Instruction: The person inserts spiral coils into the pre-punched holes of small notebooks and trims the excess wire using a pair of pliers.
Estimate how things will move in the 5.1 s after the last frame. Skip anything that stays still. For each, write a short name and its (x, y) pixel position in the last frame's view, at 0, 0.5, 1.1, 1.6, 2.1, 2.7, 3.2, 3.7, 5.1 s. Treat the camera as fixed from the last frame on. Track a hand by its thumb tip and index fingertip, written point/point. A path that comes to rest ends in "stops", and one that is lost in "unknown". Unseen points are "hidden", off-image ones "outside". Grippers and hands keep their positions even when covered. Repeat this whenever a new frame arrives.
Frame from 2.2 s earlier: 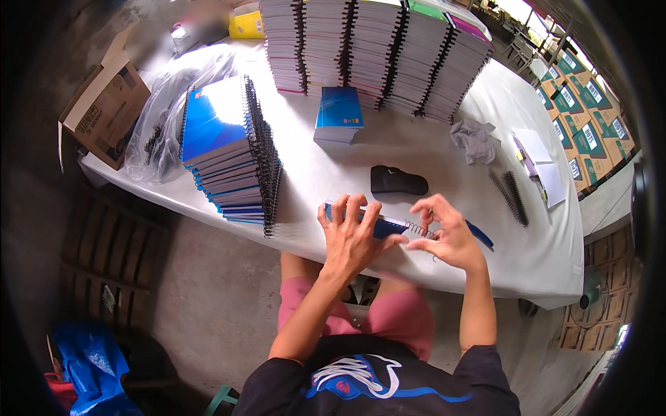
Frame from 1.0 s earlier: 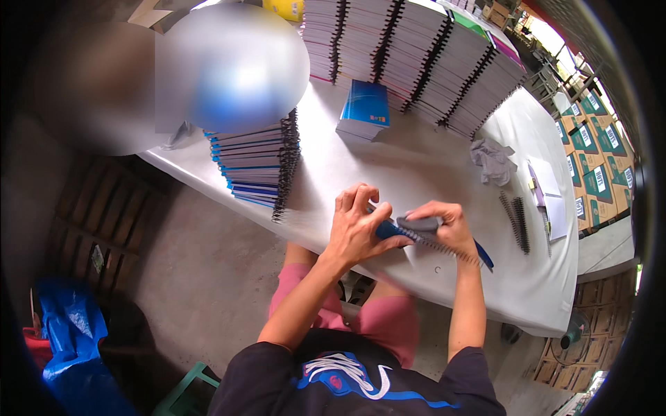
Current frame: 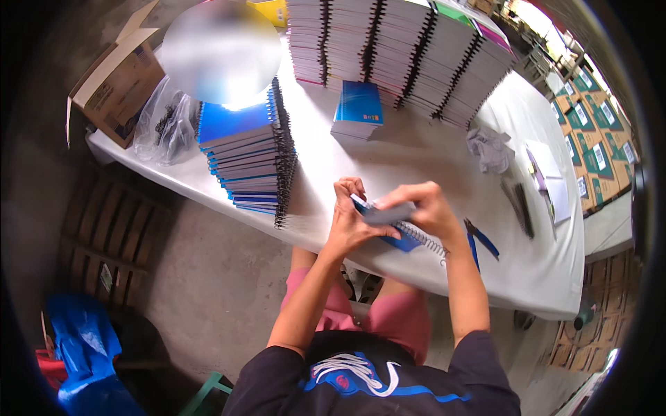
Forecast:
small blue notebook: (389, 229) (388, 217) (406, 200) (407, 197) (410, 199) (254, 17) (237, 95) stops
small blue notebook: (359, 103) (359, 103) (359, 103) (359, 103) (359, 103) (359, 103) (359, 103) (368, 102) (336, 232)
black rubber pad: (390, 214) (447, 182) stops
blue-handled pliers: (477, 239) (477, 239) (437, 241) (417, 250) (467, 236) (471, 244) stops
black spiral coil: (415, 234) (398, 208) (414, 200) (416, 201) (413, 184) (198, 20) (204, 99) stops
left hand: (401, 236)/(353, 191) (368, 205)/(352, 190) (395, 221)/(360, 183) (390, 222)/(370, 190) (377, 205)/(344, 173) (220, 248)/(225, 250) (293, 243)/(304, 252) (293, 243)/(305, 253) (342, 230)/(334, 224)
right hand: (399, 213)/(382, 203) (466, 203)/(479, 183) (413, 259)/(420, 230) (411, 262)/(409, 235) (458, 235)/(466, 223) outside (295, 54)/(309, 23) (374, 117)/(388, 113) (407, 270)/(412, 266)

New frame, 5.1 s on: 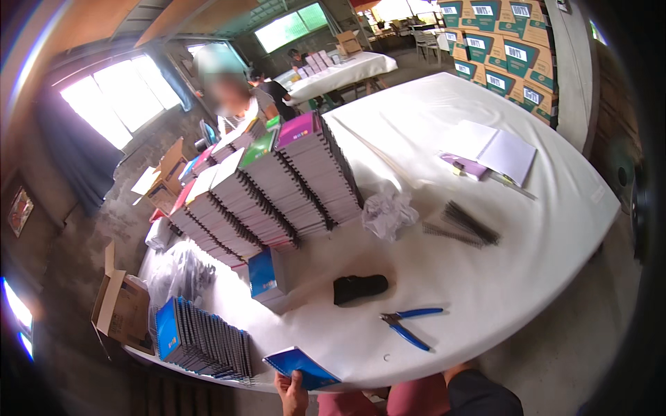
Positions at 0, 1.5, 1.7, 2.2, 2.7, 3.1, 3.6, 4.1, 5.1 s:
small blue notebook: (303, 369) (332, 348) (328, 351) (328, 348) (331, 353) (329, 354) (332, 355) stops
black rubber pad: (360, 288) (360, 288) (360, 288) (360, 288) (360, 288) (360, 288) (354, 287) (372, 338) (345, 337)
black spiral coil: (452, 235) (443, 225) (403, 298) (378, 334) (378, 337) (383, 337) (379, 344) (398, 356) (346, 349)
left hand: (295, 370)/(293, 366) (363, 343)/(331, 344) (356, 344)/(327, 346) (359, 346)/(326, 344) (358, 349)/(325, 345) (351, 351)/(323, 348) (354, 354)/(322, 354) (358, 359)/(323, 356) (349, 360)/(297, 342)
right hand: (427, 342)/(433, 334) (428, 219)/(416, 212) (383, 309)/(366, 304) (360, 348)/(351, 339) (360, 351)/(350, 340) (352, 331)/(360, 318) (361, 296)/(354, 283) (369, 342)/(366, 335) (367, 333)/(357, 331)

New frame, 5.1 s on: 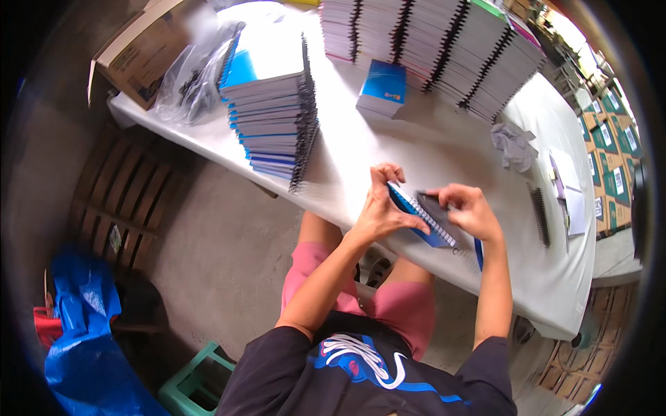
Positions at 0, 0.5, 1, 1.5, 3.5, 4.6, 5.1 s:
small blue notebook: (416, 218) (418, 221) (425, 207) (426, 191) (440, 198) (432, 182) outside
black rubber pad: (435, 207) (432, 200) (483, 189) stops
blue-handled pliers: (479, 251) (479, 251) (479, 251) (483, 243) (452, 235) (497, 242) (497, 242)
black spiral coil: (428, 218) (431, 223) (433, 203) (434, 183) (440, 190) (432, 166) outside
left hand: (430, 232)/(390, 176) (428, 226)/(389, 175) (413, 201)/(399, 178) (413, 194)/(404, 178) (422, 205)/(410, 202) (404, 187)/(376, 194) (235, 52)/(208, 45)
right hand: (453, 219)/(448, 209) (441, 207)/(439, 196) (478, 246)/(496, 226) (475, 248)/(490, 226) (437, 252)/(445, 224) (455, 213)/(475, 174) outside

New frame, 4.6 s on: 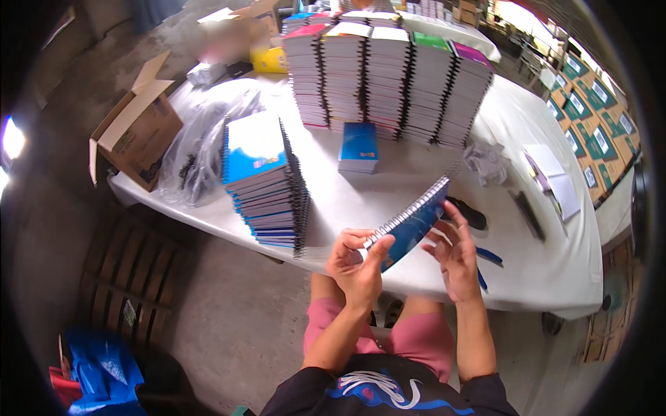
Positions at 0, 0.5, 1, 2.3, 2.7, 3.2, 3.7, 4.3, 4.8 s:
small blue notebook: (410, 226) (311, 68) (267, 158) (253, 143) stops
small blue notebook: (359, 141) (359, 141) hidden (388, 152) (407, 239) (399, 234) (397, 239) (400, 235) (409, 240)
black spiral coil: (409, 211) (275, 78) (229, 170) (222, 149) stops
black spiral coil: hidden hidden hidden hidden (533, 218) (530, 207) (453, 241) (445, 247) (451, 244)
left hand: (386, 237)/(365, 248) (235, 157)/(210, 149) (256, 181)/(222, 154) (374, 221)/(347, 192) (378, 237)/(390, 227) (421, 241)/(398, 228) (423, 247)/(402, 234) (429, 252)/(406, 226) (425, 250)/(395, 230)
right hand: (438, 245)/(450, 205) (328, 40)/(322, 23) (221, 139)/(214, 139) (393, 180)/(406, 163) (514, 208)/(520, 199) (528, 201)/(523, 189) (444, 242)/(441, 234) (441, 240)/(436, 231) (465, 218)/(461, 204)

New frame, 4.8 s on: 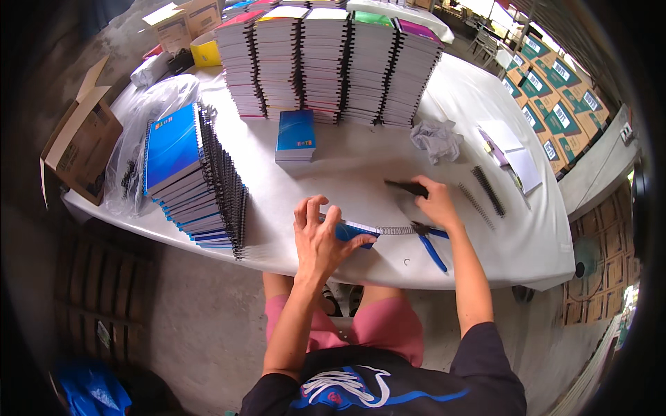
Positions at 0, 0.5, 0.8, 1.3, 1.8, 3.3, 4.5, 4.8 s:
small blue notebook: (349, 231) (347, 234) (350, 235) (351, 235) (346, 237) (354, 216) (360, 231) (306, 202)
black rubber pad: (408, 187) (398, 207) (401, 215) (362, 215) (356, 203) (407, 181) stops
blue-handled pliers: (430, 239) (430, 239) (430, 239) (430, 239) (430, 239) (382, 251) (447, 244) (447, 244)
black spiral coil: (396, 230) (395, 242) (391, 236) (386, 240) (370, 239) (361, 214) (362, 213) (280, 196)
left hand: (370, 238)/(335, 220) (367, 241)/(334, 223) (369, 241)/(335, 223) (362, 243)/(320, 210) (360, 245)/(311, 206) (351, 235)/(337, 236) (312, 227)/(310, 210) (186, 259)/(151, 236)
right hand: (412, 199)/(407, 185) (388, 225)/(379, 216) (383, 225)/(376, 216) (370, 224)/(358, 213) (357, 224)/(346, 212) (374, 267)/(373, 243) (389, 231)/(401, 195) (347, 136)/(345, 117)

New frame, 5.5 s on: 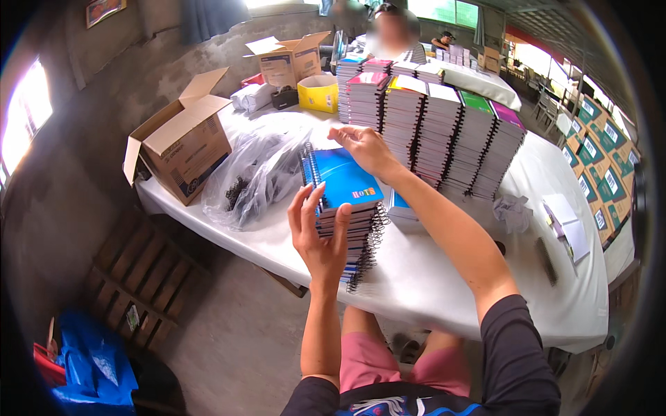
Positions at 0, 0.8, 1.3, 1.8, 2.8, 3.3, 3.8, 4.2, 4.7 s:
small blue notebook: (410, 191) (410, 191) (427, 207) (449, 208) (459, 271) (446, 290) stops
stack of unbound blue notebooks: (402, 209) (402, 209) (424, 220) (434, 228) (446, 224) stops
black spiral coil: hidden hidden hidden hidden hidden (537, 256) (491, 301) (489, 295) (485, 304)
left hand: (344, 205)/(321, 185) (429, 230)/(397, 212) (445, 240)/(408, 214) (453, 259)/(423, 222) (453, 274)/(448, 263) (442, 298)/(447, 282) (467, 302)/(449, 284) (465, 300)/(450, 284) (470, 303)/(454, 281)
right hand: (328, 133)/(330, 140) (424, 185)/(420, 192) (428, 216)/(427, 214) (453, 218)/(464, 210) (447, 297)/(463, 281) (537, 262)/(537, 253) (488, 305)/(489, 291) (482, 300)/(484, 286) (481, 312)/(477, 289)

